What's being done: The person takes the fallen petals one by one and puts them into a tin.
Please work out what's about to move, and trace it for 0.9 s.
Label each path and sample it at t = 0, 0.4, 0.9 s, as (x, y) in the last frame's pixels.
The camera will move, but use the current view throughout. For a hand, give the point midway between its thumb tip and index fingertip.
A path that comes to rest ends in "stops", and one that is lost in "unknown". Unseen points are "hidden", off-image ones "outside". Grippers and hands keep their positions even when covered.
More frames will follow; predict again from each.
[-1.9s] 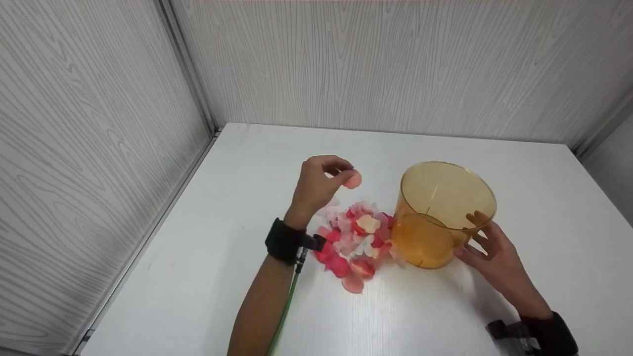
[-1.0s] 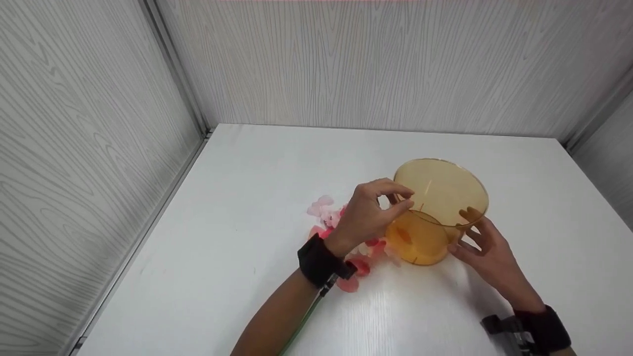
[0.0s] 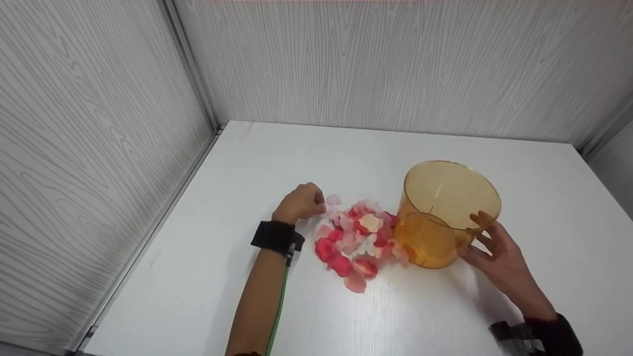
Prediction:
small pale pink petal: (323, 209) (318, 197) (357, 178)
left hand: (320, 202) (315, 188) (354, 171)

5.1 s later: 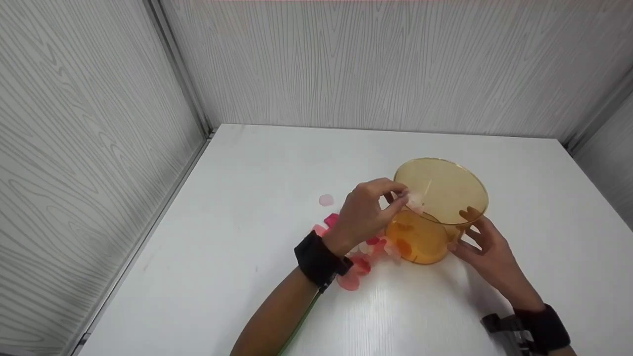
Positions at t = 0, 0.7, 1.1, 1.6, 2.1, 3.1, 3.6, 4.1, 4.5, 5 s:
dark crimson petal: (331, 220) (331, 220) (331, 220) (333, 218) (330, 197) (416, 202) (403, 242) stops
pale pink petal cluster: hidden (360, 205) (360, 205) (360, 205) (360, 205) (360, 205) (360, 205) (360, 205) (359, 208) (345, 190)

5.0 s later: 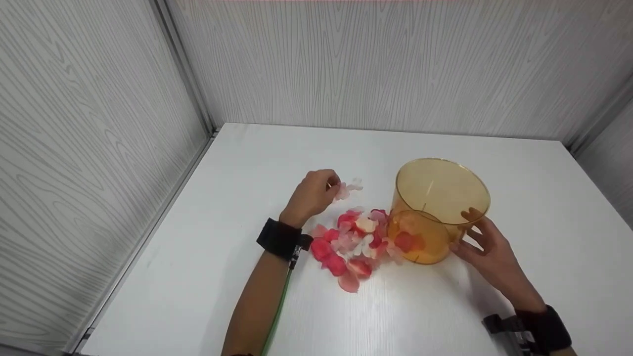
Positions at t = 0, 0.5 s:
pale pink petal cluster: (347, 189) (369, 166)
left hand: (337, 183) (357, 163)

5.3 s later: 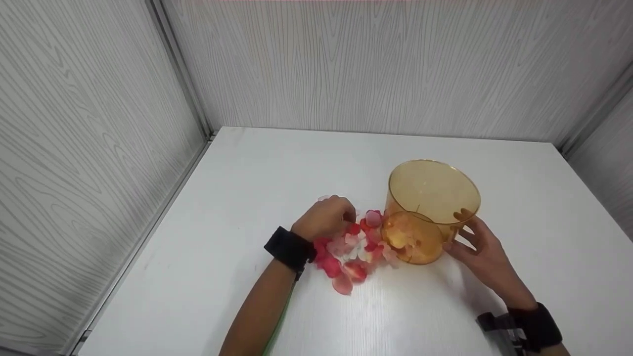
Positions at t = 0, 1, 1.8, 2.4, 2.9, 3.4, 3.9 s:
bright red petal: (353, 228) (398, 186) (399, 241) stops
pale pink petal cluster: (340, 245) (340, 245) (340, 245) (340, 245) (342, 245) (344, 215) (376, 181)
left hand: (353, 221) (387, 180) (385, 189) (352, 227) (347, 231) (346, 200) (371, 171)

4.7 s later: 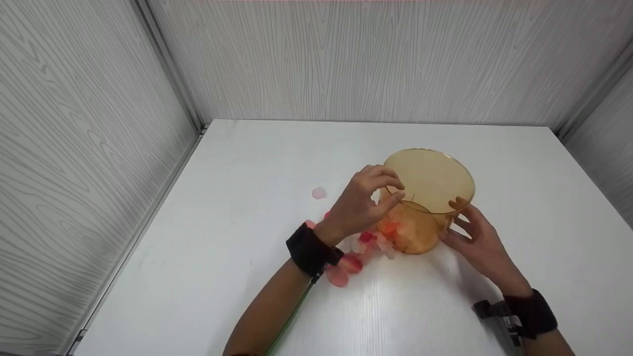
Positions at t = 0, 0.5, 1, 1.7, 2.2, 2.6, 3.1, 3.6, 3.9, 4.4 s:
coral pink petal: hidden hidden (362, 225) (393, 174) (387, 222) (387, 222) hidden hidden hidden hidden
pale pink petal cluster: (385, 246) (385, 246) (385, 246) (385, 246) (385, 246) (385, 246) (386, 251) (393, 242) (389, 222) (381, 184)
left hand: (399, 188) (372, 227) (358, 222) (386, 173) (392, 183) (370, 209) (384, 250) (386, 234) (380, 217) (372, 179)

